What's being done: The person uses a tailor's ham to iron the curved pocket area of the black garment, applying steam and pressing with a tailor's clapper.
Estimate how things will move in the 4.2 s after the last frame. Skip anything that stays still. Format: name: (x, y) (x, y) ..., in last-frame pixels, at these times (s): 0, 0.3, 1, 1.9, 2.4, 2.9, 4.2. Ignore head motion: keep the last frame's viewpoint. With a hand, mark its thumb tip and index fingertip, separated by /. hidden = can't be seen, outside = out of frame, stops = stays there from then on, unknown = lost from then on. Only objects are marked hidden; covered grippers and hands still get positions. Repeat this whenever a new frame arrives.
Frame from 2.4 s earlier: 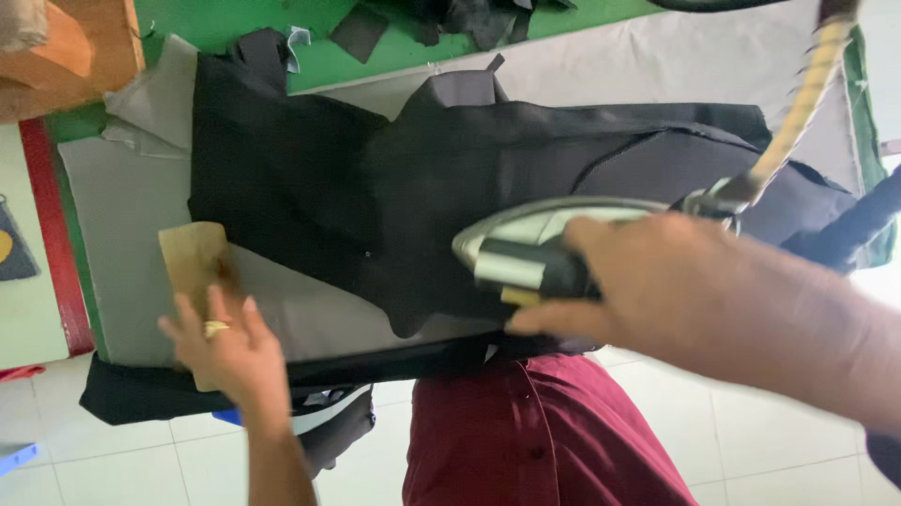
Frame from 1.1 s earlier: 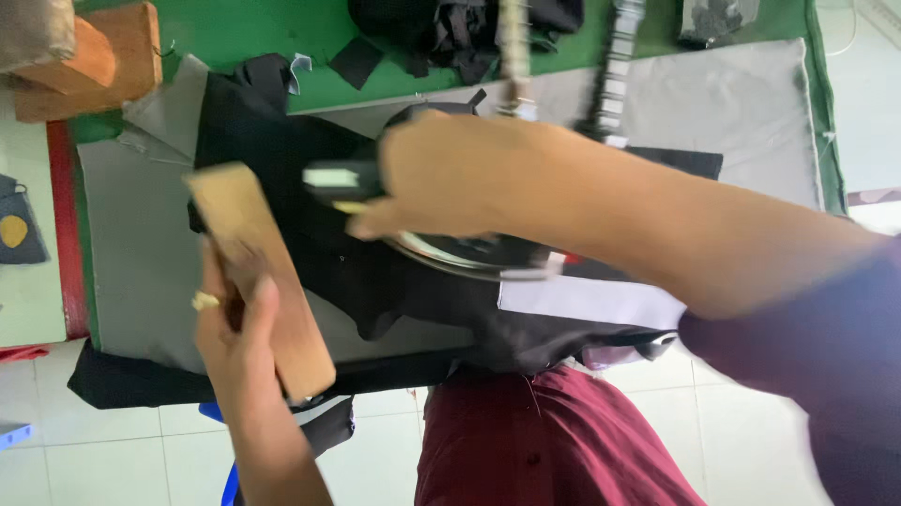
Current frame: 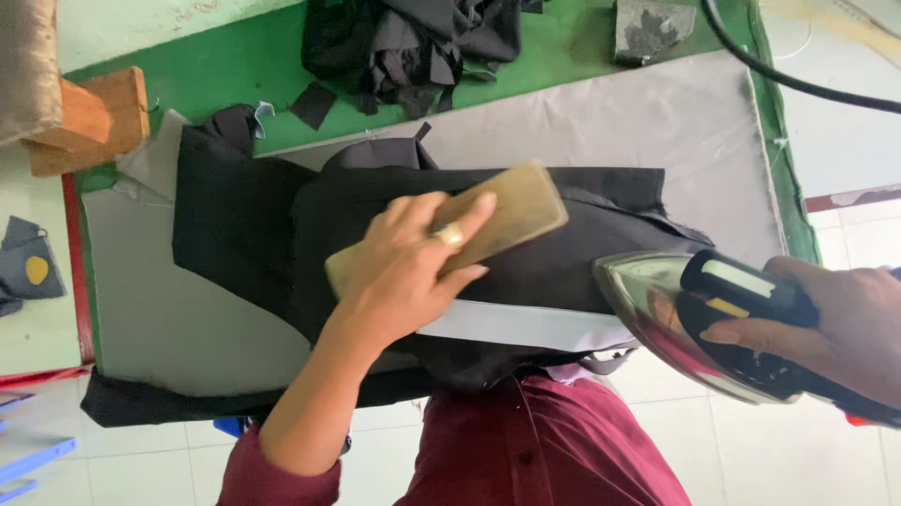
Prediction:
steam iron: (732, 330) (748, 325) (717, 85) stops
wooden tailor's clapper: (448, 235) (385, 274) (507, 316) (173, 342) stops
black garment with white pockets: (472, 267) (472, 267) (472, 267) (472, 267) (464, 268) (467, 267) (470, 245)
left hand: (476, 279)/(486, 209) (417, 315)/(413, 245) (515, 340)/(555, 296) (274, 276)/(280, 313) (261, 305)/(253, 320) (372, 304)/(347, 292) (560, 277)/(572, 264)
right hand: (713, 333)/(781, 336) (736, 348)/(785, 327) (695, 25)/(731, 78) (737, 285)/(716, 298) (762, 339)/(769, 279) (724, 272)/(668, 292) (574, 318)/(582, 289)

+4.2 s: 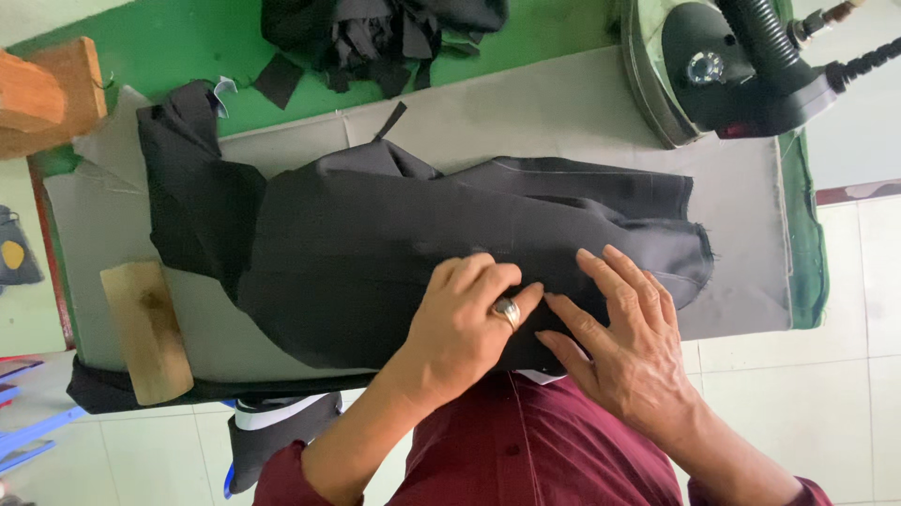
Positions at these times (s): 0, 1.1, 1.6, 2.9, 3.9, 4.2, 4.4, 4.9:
steam iron: (721, 70) (629, 332) (524, 302) (621, 318) (772, 172) (739, 78) (716, 74) (718, 71)
wooden tailor's clapper: (146, 333) (146, 333) (146, 333) (144, 339) (552, 296) (558, 294) (350, 286) (162, 338)
black garment with white pockets: (443, 246) (405, 254) stops
left hand: (530, 298)/(542, 287) (428, 341)/(408, 257) (282, 273)/(271, 225) (167, 316)/(105, 308) (589, 355)/(667, 303) (594, 339)/(662, 294) (398, 322)/(398, 254) (183, 321)/(124, 306)
right hand: (545, 340)/(555, 309) (612, 369)/(662, 335) (464, 330)/(535, 319) (569, 304)/(640, 297) (775, 83)/(812, 182) outside/(758, 71) outside/(730, 49) (755, 261)/(709, 276)

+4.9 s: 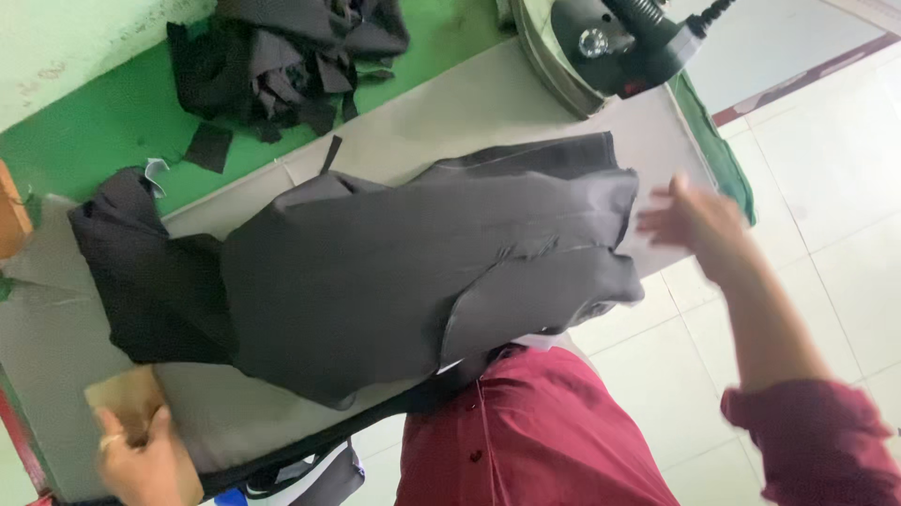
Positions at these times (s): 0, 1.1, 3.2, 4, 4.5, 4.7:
wooden tailor's clapper: (144, 439) (123, 439) (146, 404) (36, 376) stops
black garment with white pockets: (394, 281) (331, 270) hidden (383, 253) (361, 246) (317, 249)
left hand: (162, 414)/(92, 418) outside (142, 362)/(97, 378) (275, 379)/(209, 358) outside outside
right hand: (678, 176)/(648, 204) (546, 133)/(592, 165) unknown

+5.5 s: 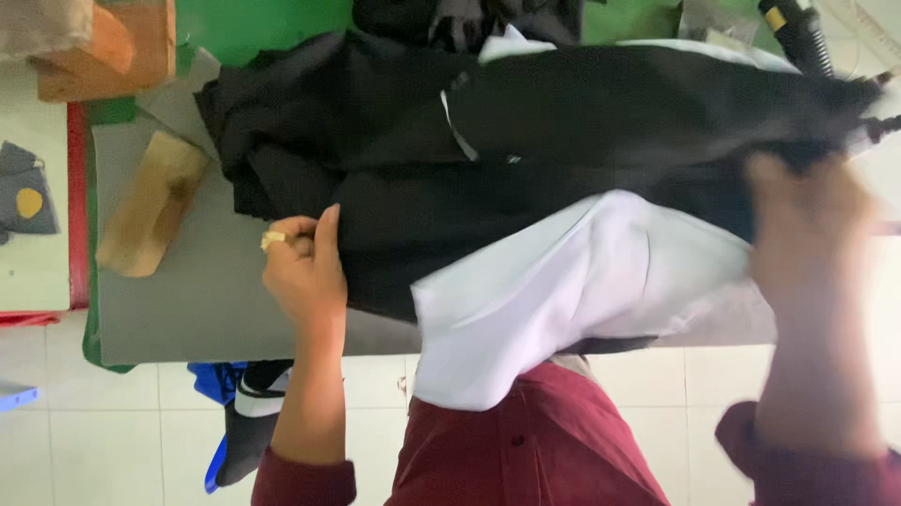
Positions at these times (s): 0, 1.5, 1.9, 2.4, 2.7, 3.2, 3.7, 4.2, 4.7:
black garment with white pockets: (514, 183) (474, 190) (455, 190) (446, 197) (441, 197) (438, 192) (433, 194) (432, 188) (419, 197)
left hand: (331, 222)/(323, 241) (604, 309)/(585, 245) (528, 296)/(526, 235) (558, 270)/(525, 236) (533, 292)/(516, 228) (438, 216)/(434, 157) (417, 241)/(410, 173) (427, 212)/(415, 178) (478, 247)/(466, 203)
right hand: (767, 179)/(775, 161) (617, 296)/(618, 268) (579, 311)/(587, 242) (573, 316)/(581, 240) (574, 319)/(583, 243) (520, 267)/(527, 186) (518, 283)/(525, 200) (513, 290)/(518, 203) (680, 148)/(686, 127)

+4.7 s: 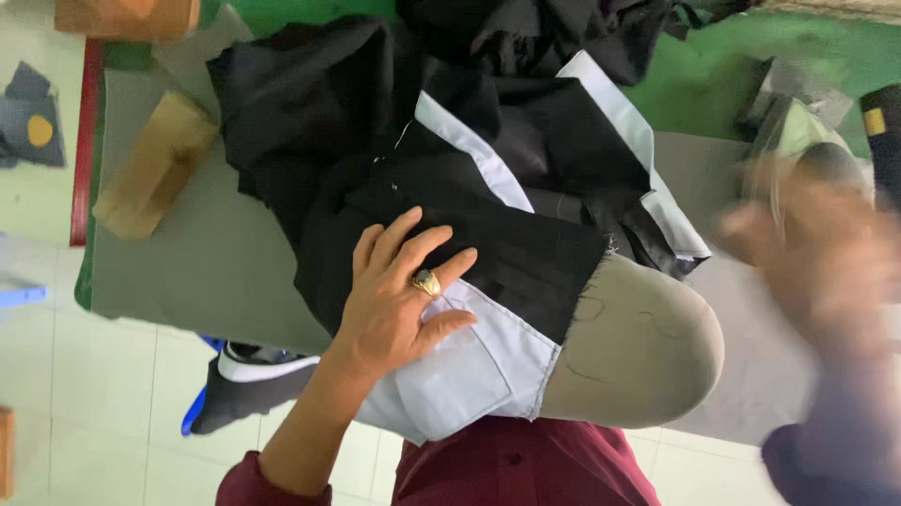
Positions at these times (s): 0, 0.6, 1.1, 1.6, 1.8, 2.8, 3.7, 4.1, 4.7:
steam iron: (831, 162) (822, 210) (600, 285) (529, 234) (478, 215) (401, 194) (560, 284) (589, 291) (620, 295)
left hand: (474, 326)/(474, 263) (467, 327)/(462, 260) (432, 313)/(432, 232) (390, 248)/(373, 202) (336, 264)/(326, 246) (412, 395)/(414, 358) (349, 180)/(332, 234) (362, 232)/(374, 190) (380, 229)/(385, 193)
right hand: (731, 234)/(745, 211) (843, 210)/(809, 247) (570, 310)/(631, 269) (445, 219)/(538, 209) (378, 188)/(471, 185) (264, 195)/(359, 157) (459, 276)/(558, 262) (510, 286)/(600, 278) (575, 299)/(634, 272)

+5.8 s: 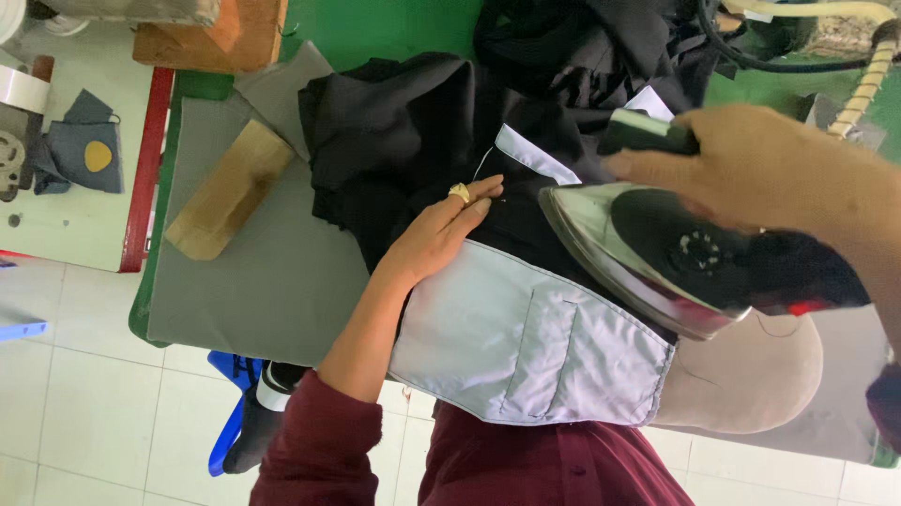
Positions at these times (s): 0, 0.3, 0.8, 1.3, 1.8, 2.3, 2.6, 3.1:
steam iron: (683, 242) (655, 242) (529, 195) (632, 239) (756, 327) (805, 359) (841, 389) outside
wooden tailor's clapper: (229, 190) (229, 190) (229, 190) (233, 186) (323, 175) (531, 215) (575, 232) (659, 283)
left hand: (482, 208)/(500, 184) (470, 206)/(480, 172) (438, 337)/(443, 323) (275, 190)/(235, 150) (321, 160)/(320, 154) (552, 277)/(603, 222) (597, 299)/(658, 244) (692, 352)/(766, 292)
right hand: (601, 170)/(713, 221) (597, 194)/(713, 218) (424, 164)/(509, 156) (540, 214)/(622, 204) (711, 300)/(770, 309) (736, 335)/(813, 346) (770, 370)/(840, 365) outside

